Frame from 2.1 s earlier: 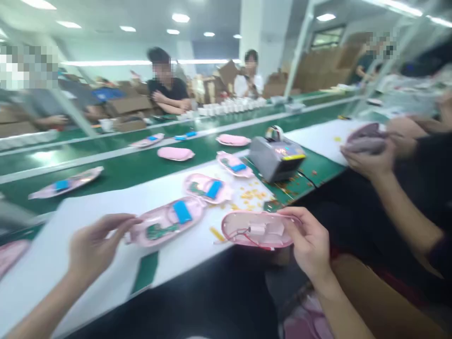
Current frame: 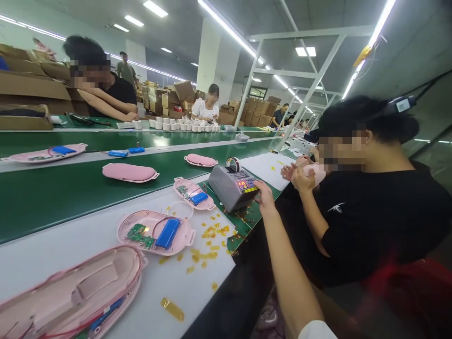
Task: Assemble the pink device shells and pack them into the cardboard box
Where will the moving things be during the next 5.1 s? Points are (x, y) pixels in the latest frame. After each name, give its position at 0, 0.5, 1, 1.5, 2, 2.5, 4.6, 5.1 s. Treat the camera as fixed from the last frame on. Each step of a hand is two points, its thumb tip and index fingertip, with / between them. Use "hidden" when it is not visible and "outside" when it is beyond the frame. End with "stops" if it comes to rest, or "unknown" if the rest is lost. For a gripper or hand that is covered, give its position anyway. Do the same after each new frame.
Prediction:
pink lid shell with red wires: hidden hidden hidden (146, 249) (156, 239) (148, 260) hidden hidden
small piece of amber tape: hidden hidden (223, 214) (146, 256) (5, 333) hidden hidden hidden
right hand: (256, 180)/(255, 181) (255, 193)/(252, 202) (217, 215)/(220, 217) outside/(5, 337) (3, 317)/(24, 293) outside unknown

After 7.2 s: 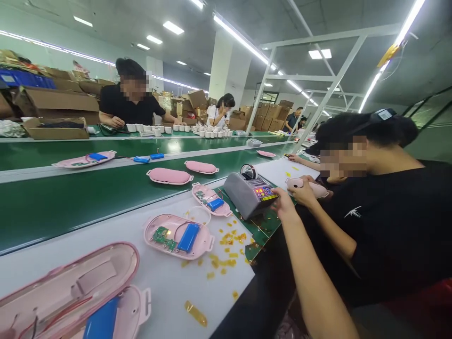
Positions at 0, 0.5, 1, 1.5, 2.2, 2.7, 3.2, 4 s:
pink lid shell with red wires: hidden hidden hidden (64, 305) (63, 305) (64, 296) (63, 313) outside
pink base shell with circuit board and battery: (106, 318) (106, 318) (106, 318) (106, 318) (106, 318) (106, 318) (106, 318) outside
small piece of amber tape: hidden hidden (245, 219) hidden hidden (12, 327) hidden hidden
right hand: (270, 190)/(270, 191) (272, 200)/(268, 206) (241, 219)/(243, 224) (21, 319)/(47, 316) (16, 324)/(47, 317) (23, 310)/(41, 288) (24, 310)/(34, 317) outside/(56, 327)

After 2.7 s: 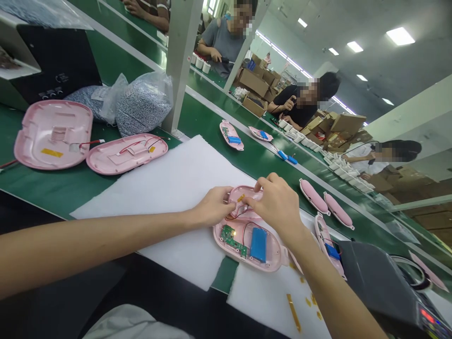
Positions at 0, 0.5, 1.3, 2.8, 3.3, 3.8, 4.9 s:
pink lid shell with red wires: (242, 201) (248, 212) (222, 229) hidden hidden (303, 183) (303, 183)
pink base shell with circuit board and battery: (249, 243) (249, 243) (220, 239) hidden hidden (301, 187) (301, 187)
pink lid shell with red wires: hidden hidden hidden hidden outside outside (290, 224)
pink base shell with circuit board and battery: (231, 135) (231, 135) (231, 135) hidden hidden (268, 249) (268, 261)
left hand: (234, 208)/(242, 204) (253, 208)/(243, 209) (225, 204)/(251, 210) unknown
right hand: (248, 197)/(257, 195) (265, 204)/(261, 209) (229, 251)/(235, 211) unknown

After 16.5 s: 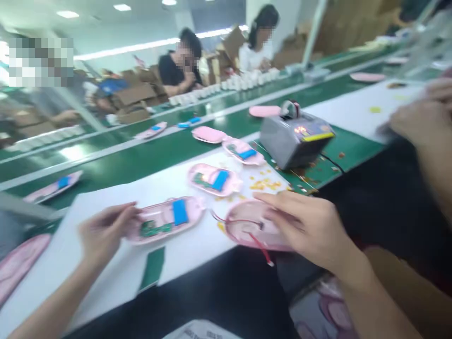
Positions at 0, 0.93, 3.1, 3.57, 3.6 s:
pink lid shell with red wires: (258, 226) (118, 216) (150, 203) (122, 217) (122, 217)
pink base shell with circuit board and battery: (164, 219) (162, 231) stops
left hand: (132, 205)/(130, 208) (113, 217)/(103, 212) (126, 206)/(141, 203) (114, 222)/(127, 214) (114, 222)/(126, 214)
right hand: (270, 214)/(254, 202) (120, 198)/(111, 200) (258, 154)/(262, 158) (126, 207)/(128, 211) (127, 208)/(130, 211)

